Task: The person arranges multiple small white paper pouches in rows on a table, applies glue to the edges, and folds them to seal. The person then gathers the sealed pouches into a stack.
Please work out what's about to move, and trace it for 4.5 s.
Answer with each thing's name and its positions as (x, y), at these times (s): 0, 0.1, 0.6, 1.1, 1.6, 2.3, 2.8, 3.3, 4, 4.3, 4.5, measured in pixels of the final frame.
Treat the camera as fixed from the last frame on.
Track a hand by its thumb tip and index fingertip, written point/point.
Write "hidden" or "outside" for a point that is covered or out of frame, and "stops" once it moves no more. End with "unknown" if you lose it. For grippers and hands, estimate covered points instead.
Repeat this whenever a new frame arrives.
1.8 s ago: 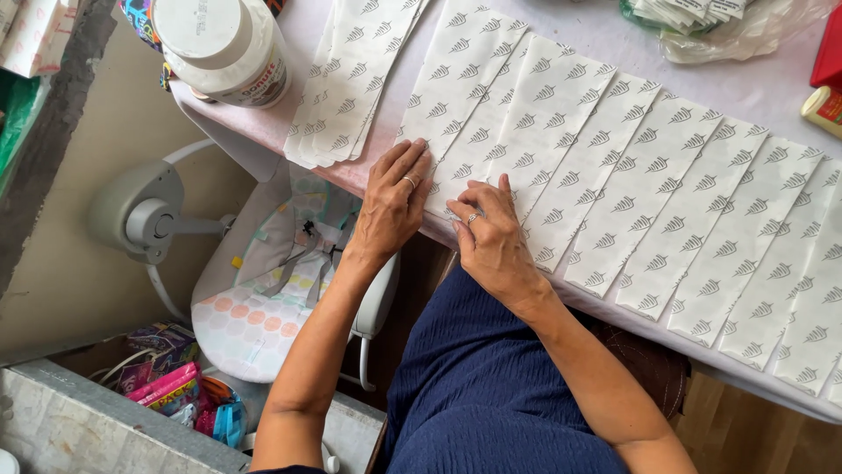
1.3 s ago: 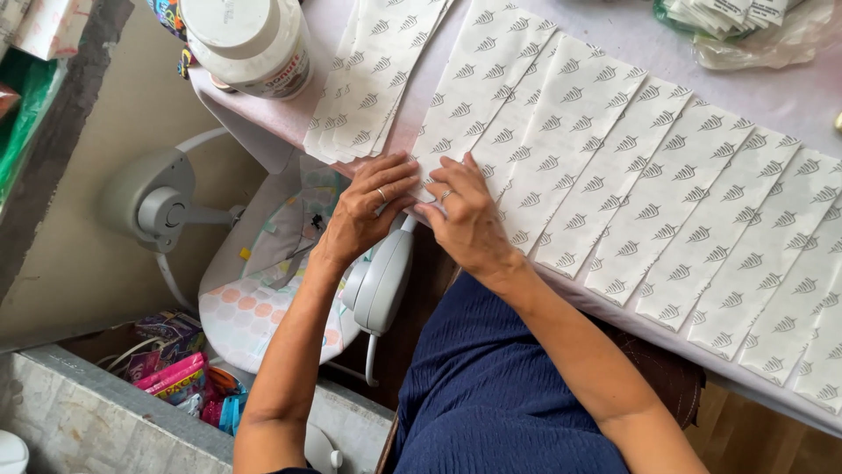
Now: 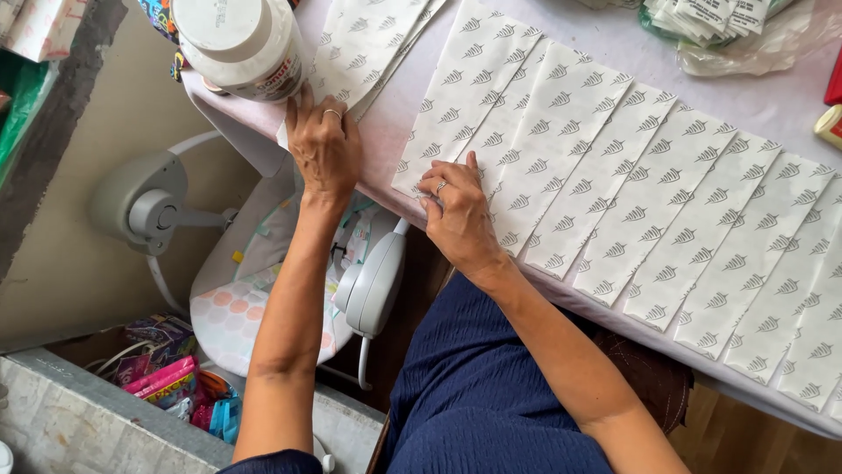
glue bottle with blue tip: (831, 126) (831, 126) (831, 126) (831, 126) (831, 126) (831, 126) outside outside outside outside outside
white printed paper pouch: (360, 53) (368, 51) (404, 83) (396, 84) (396, 80) (451, 78) outside stops
left hand: (336, 111)/(341, 119) (333, 115)/(343, 112) (400, 159)/(393, 142) (358, 175)/(363, 159) (362, 165)/(363, 160) (353, 152)/(364, 150) (397, 152)/(407, 144) (817, 261)/outside outside/(834, 405) (828, 424)/outside (827, 425)/outside
right hand: (426, 200)/(419, 189) (426, 201)/(420, 189) (423, 198)/(416, 184) (362, 187)/(371, 171) (372, 175)/(378, 175) (374, 175)/(377, 175) outside outside outside outside outside

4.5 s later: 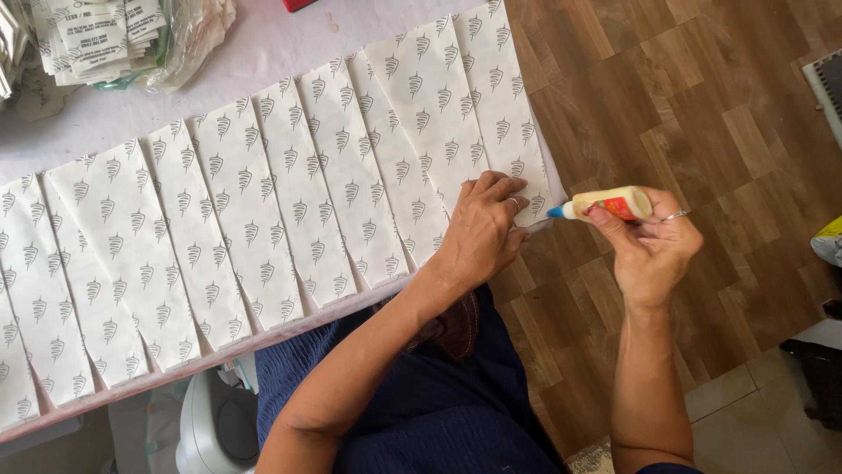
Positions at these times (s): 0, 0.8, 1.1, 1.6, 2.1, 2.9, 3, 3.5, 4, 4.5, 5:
glue bottle with blue tip: (606, 205) (609, 206) (575, 213) (588, 212) (590, 212) (548, 225) (534, 228) (560, 226) (561, 223) (494, 238) (498, 238)
left hand: (524, 235)/(523, 206) (518, 235)/(519, 204) (519, 235)/(519, 203) (521, 216)/(521, 209) (532, 212)/(519, 201) (472, 253)/(467, 228) (474, 258)/(466, 228) (472, 242)/(465, 227) (449, 230)/(465, 232) (428, 273)/(422, 249) (427, 268)/(423, 248)
right hand: (593, 210)/(622, 197) (595, 208)/(622, 201) (565, 218)/(590, 209) (575, 214)/(603, 205) (581, 214)/(605, 205) (540, 231)/(564, 219) (527, 234)/(548, 222) (556, 230)/(580, 216) (559, 225)/(582, 213) (487, 248)/(506, 230) (498, 244)/(512, 231)

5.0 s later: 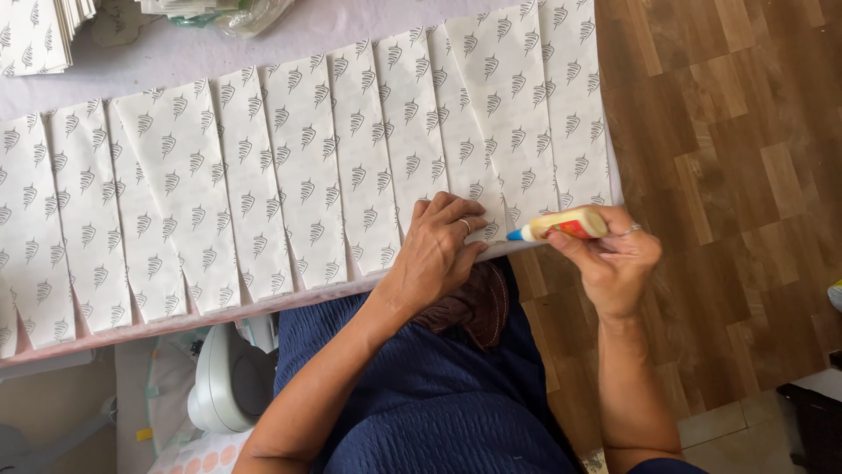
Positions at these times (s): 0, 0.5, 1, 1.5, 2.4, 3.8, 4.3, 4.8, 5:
glue bottle with blue tip: (564, 226) (540, 230) (506, 234) (482, 238) (501, 234) (428, 245) (376, 256) (352, 263) (375, 257)
left hand: (484, 247)/(483, 227) (463, 225)/(483, 230) (432, 259)/(429, 243) (431, 266)/(429, 243) (374, 245)/(381, 243) (347, 258)/(369, 260) (321, 290)/(314, 270) (320, 290)/(314, 270) (319, 283)/(315, 269)
right hand: (562, 233)/(579, 221) (531, 240)/(547, 223) (501, 244)/(517, 227) (480, 249)/(488, 231) (501, 243)/(518, 226) (417, 259)/(425, 239) (374, 264)/(374, 245) (350, 270)/(346, 251) (373, 267)/(376, 246)

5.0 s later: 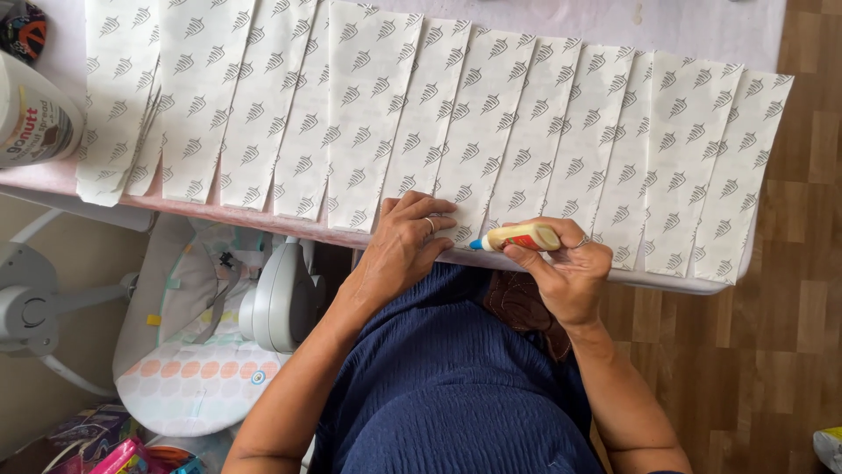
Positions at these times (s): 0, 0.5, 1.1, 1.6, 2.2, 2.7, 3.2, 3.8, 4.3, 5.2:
glue bottle with blue tip: (521, 238) (516, 239) (458, 226) (446, 222) (421, 224) (430, 215) (349, 216) (385, 219) (360, 221) (383, 223)
left hand: (451, 242)/(454, 228) (430, 228)/(454, 233) (395, 242)/(395, 223) (395, 242)/(394, 223) (379, 219)/(395, 224) (346, 220)/(346, 213) (335, 246)/(341, 215) (346, 228)/(348, 210) (316, 218)/(341, 216) (340, 232)/(350, 208)
right hand: (515, 247)/(527, 229) (507, 245)/(517, 226) (447, 234)/(461, 216) (434, 234)/(446, 217) (412, 232)/(425, 215) (411, 224)/(426, 206) (342, 224)/(352, 210) (372, 227)/(385, 210) (349, 231)/(357, 212) (367, 231)/(380, 212)

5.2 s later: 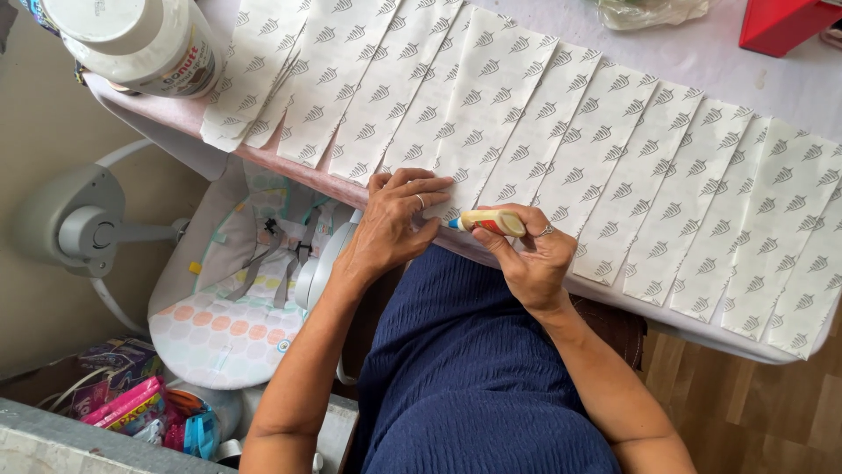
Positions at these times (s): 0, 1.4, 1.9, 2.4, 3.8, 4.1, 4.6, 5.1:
glue bottle with blue tip: (492, 222) (487, 196) (410, 184) (444, 188) (357, 159) (371, 164) (360, 156) (397, 158)
left hand: (435, 222)/(452, 202) (388, 188)/(392, 186) (373, 212)/(390, 184) (386, 202)/(391, 184) (324, 189)/(341, 165) (330, 188)/(342, 164) (325, 176)/(344, 164) (305, 156)/(328, 151)
right hand: (474, 227)/(492, 212) (477, 201)/(499, 189) (397, 190)/(411, 177) (426, 195)/(443, 185) (344, 170)/(359, 154) (349, 174)/(362, 159) (351, 166)/(364, 150) (388, 165)/(403, 152)

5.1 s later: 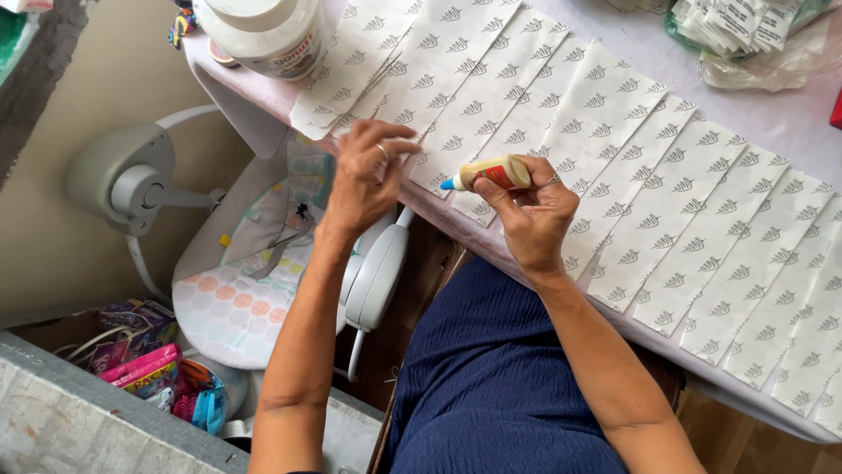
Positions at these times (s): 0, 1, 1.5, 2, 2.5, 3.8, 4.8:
glue bottle with blue tip: (492, 175) (412, 143) (436, 136) (465, 131) (499, 132) (405, 126) (453, 109)
left hand: (395, 155)/(422, 155) (367, 162)/(376, 140) (385, 147)/(389, 137) (411, 141)/(422, 126) (440, 134)/(445, 108) (374, 139)/(388, 140) (333, 110)/(335, 100)
right hand: (482, 180)/(500, 170) (394, 150)/(410, 137) (422, 143)/(439, 130) (453, 134)/(476, 122) (488, 132)/(510, 123) (391, 132)/(408, 119) (443, 110)/(462, 101)

